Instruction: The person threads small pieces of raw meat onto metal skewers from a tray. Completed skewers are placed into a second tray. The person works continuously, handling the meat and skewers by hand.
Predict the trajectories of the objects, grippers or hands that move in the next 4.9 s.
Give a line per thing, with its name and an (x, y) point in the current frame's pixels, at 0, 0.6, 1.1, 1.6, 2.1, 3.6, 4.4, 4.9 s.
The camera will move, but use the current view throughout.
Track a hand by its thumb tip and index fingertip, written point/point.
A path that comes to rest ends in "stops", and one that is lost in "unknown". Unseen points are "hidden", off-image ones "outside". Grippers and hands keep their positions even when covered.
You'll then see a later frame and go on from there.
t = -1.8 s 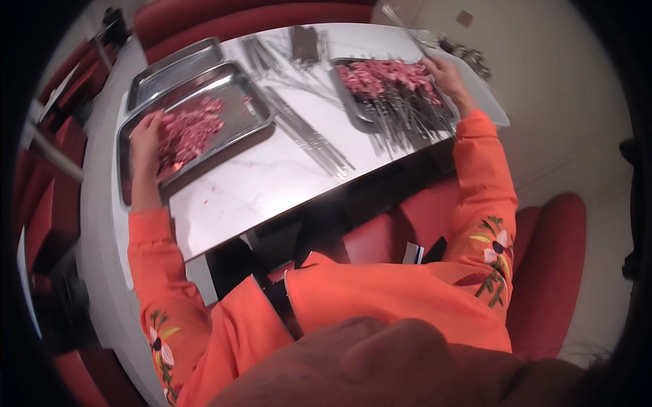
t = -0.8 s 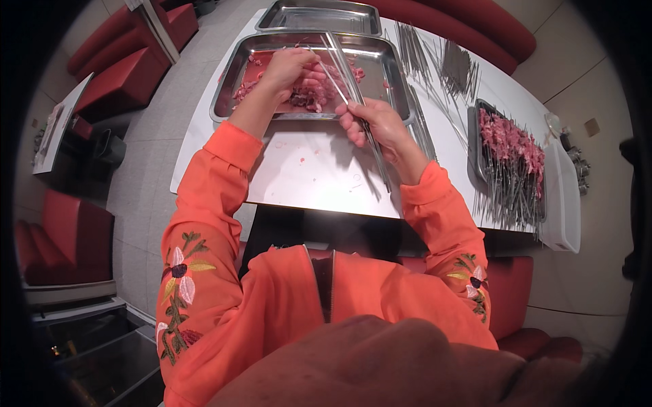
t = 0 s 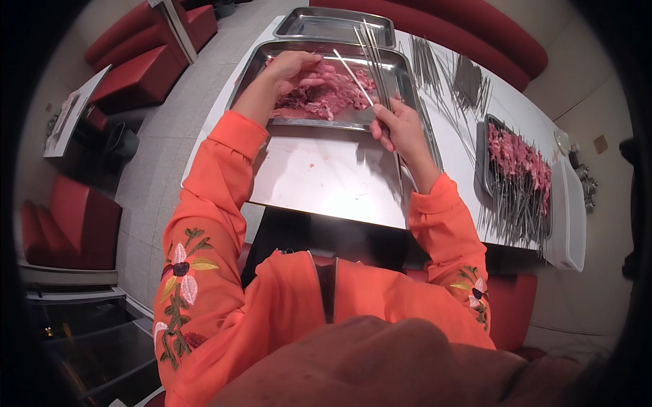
bundle of metal skewers: (383, 94) (370, 100) (373, 102) (372, 102) (371, 102) (383, 97) (371, 100) (370, 101)
metal meat skewer: (369, 100) (356, 108) (360, 109) (359, 111) (359, 113) (369, 102) (357, 110) (357, 111)
piece of raw meat: (320, 69) (318, 60) (326, 65) (326, 69) (330, 71) (359, 85) (344, 94) (345, 94)
left hand: (319, 56)/(325, 62) (312, 54)/(320, 55) (326, 59)/(336, 62) (319, 57)/(328, 59) (323, 62)/(335, 63) (324, 90)/(322, 84) (303, 49)/(312, 49) (308, 51)/(318, 51)
right hand: (376, 106)/(366, 102) (364, 116)/(354, 114) (366, 114)/(357, 111) unknown

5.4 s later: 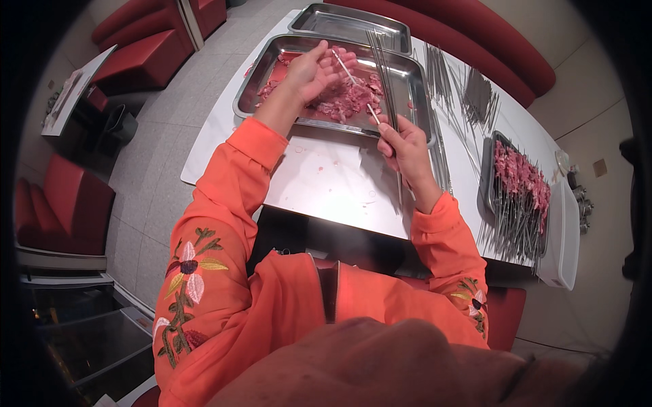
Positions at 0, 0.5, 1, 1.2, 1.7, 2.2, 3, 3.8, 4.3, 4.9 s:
bundle of metal skewers: (389, 106) (387, 107) (388, 107) (389, 107) (397, 104) (408, 101) (402, 104) (384, 108) (385, 110) (390, 107)
metal meat skewer: (375, 116) (372, 117) (373, 117) (374, 117) (382, 113) (392, 107) (386, 110) (369, 119) (369, 120) (374, 116)
piece of raw meat: (363, 96) (359, 96) (361, 98) (362, 98) (372, 91) (382, 85) (378, 91) hidden hidden hidden
piece of raw meat: (334, 55) (328, 50) (330, 51) (335, 55) (352, 60) (369, 56) (363, 62) hidden hidden hidden
piece of raw meat: hidden hidden hidden hidden hidden hidden hidden (319, 52) (324, 52) (337, 57)
left hand: (327, 44)/(343, 51) (318, 44)/(329, 45) (322, 45)/(332, 49) (328, 47)/(335, 50) (332, 47)/(345, 54) (333, 63)/(329, 60) (327, 75)/(321, 68) (313, 44)/(325, 48) (321, 47)/(331, 50) (327, 45)/(340, 51)

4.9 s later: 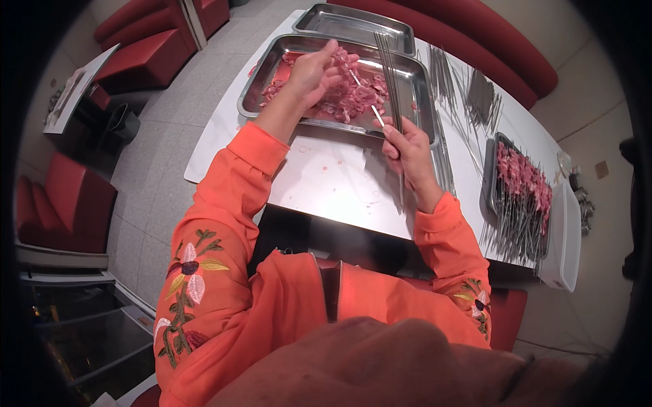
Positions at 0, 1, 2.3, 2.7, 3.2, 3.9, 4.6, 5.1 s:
bundle of metal skewers: (394, 108) (394, 109) (363, 116) (367, 119) (398, 111) (418, 107) (413, 103) (392, 110)
metal meat skewer: (378, 116) (379, 118) (369, 116) (378, 121) (398, 129) (412, 129) (410, 125) (400, 122)
metal meat skewer: hidden hidden hidden hidden (387, 109) (403, 111) (397, 110) (378, 119)
piece of raw meat: (341, 57) (348, 69) hidden hidden hidden hidden hidden hidden
left hand: (332, 45)/(344, 51) (345, 59)/(356, 62) (369, 79)/(372, 74) (382, 84)/(387, 86) (369, 65)/(371, 69) (334, 82)/(334, 76) (349, 66)/(349, 64) (331, 51)/(341, 57)
right hand: (385, 127)/(376, 124) (386, 127)/(377, 125) (370, 135)/(359, 142) (370, 136)/(360, 147) (392, 118)/(377, 122) (408, 114)/(394, 108) (402, 115)/(389, 110) (385, 126)/(373, 122)

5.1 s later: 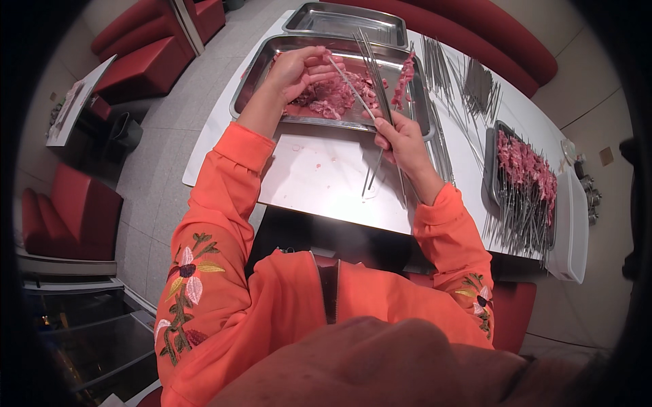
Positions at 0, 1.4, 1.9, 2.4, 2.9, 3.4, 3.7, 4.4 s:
bundle of metal skewers: (383, 103) (399, 98) (397, 101) (395, 100) (393, 99) (384, 104) stops
metal meat skewer: (370, 113) (382, 107) (380, 109) (377, 107) (375, 107) (368, 113) stops
piece of raw meat: (326, 54) (366, 75) (363, 77) hidden hidden hidden hidden hidden
left hand: (319, 48)/(330, 53) (317, 83)/(319, 78) (321, 84)/(321, 79) (326, 68)/(319, 69) (312, 52)/(314, 56) (310, 45)/(317, 54) (315, 44)/(319, 52) (323, 53)/(330, 53)
right hand: (376, 120)/(365, 117) (386, 112)/(378, 112) (384, 114)/(376, 113) (385, 114)/(375, 114) (382, 115)/(373, 116) (375, 120)/(367, 120) stops

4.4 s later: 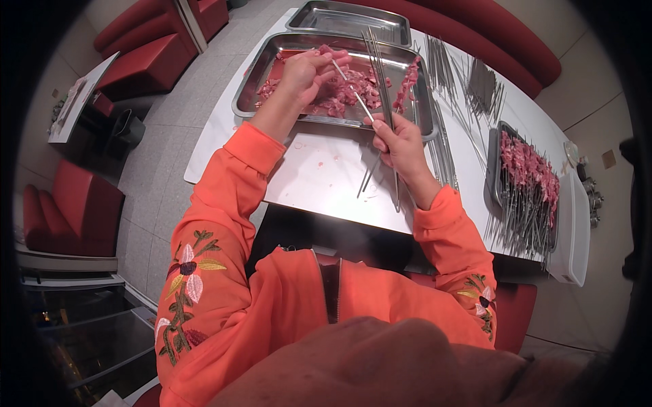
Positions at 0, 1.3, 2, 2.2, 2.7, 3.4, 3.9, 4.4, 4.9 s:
bundle of metal skewers: (385, 104) (389, 99) (393, 99) (386, 101) (406, 96) (402, 95) (386, 102) (387, 103) (391, 99)
metal meat skewer: (392, 122) (397, 117) (399, 119) (393, 117) (407, 116) (406, 114) (395, 118) stops
metal meat skewer: (369, 113) (371, 109) (375, 109) (371, 110) (390, 106) (385, 104) (370, 112) (371, 112) (376, 109)
piece of raw meat: (328, 53) (335, 52) (352, 69) (342, 63) (371, 73) hidden hidden hidden hidden
piece of raw meat: hidden hidden hidden hidden hidden (334, 59) (319, 48) (325, 51) (342, 63)
left hand: (326, 52)/(333, 52) (324, 43)/(335, 44) (343, 61)/(356, 65) (334, 53)/(346, 57) (362, 60)/(365, 71) (333, 47)/(341, 58) (313, 42)/(322, 45) (321, 44)/(330, 47) (338, 49)/(346, 57)
right hand: (376, 121)/(366, 120) (380, 119)/(371, 118) (381, 116)/(371, 114) (379, 119)/(369, 115) (393, 111)/(385, 107) (391, 110)/(381, 107) (379, 120)/(369, 118) (380, 119)/(369, 116) (383, 115)/(372, 113)

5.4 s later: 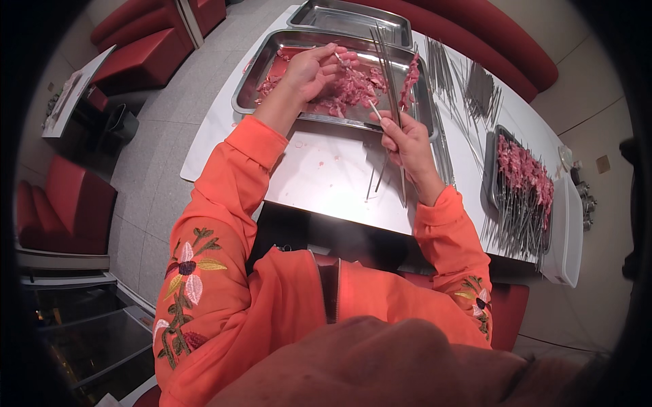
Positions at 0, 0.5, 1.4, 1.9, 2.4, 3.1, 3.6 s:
bundle of metal skewers: (404, 96) (414, 93) (419, 93) (418, 95) (419, 93) (396, 99) (395, 102)
metal meat skewer: (387, 106) (396, 101) (401, 99) (400, 100) (401, 100) (381, 111) (378, 113)
piece of raw meat: (342, 59) (370, 52) (379, 50) (376, 54) (378, 52) hidden hidden
left hand: (331, 44)/(345, 50) (350, 51)/(352, 60) (349, 47)/(350, 51) (339, 56)/(341, 57) (356, 85)/(363, 81) (322, 39)/(333, 41) (324, 37)/(333, 39)

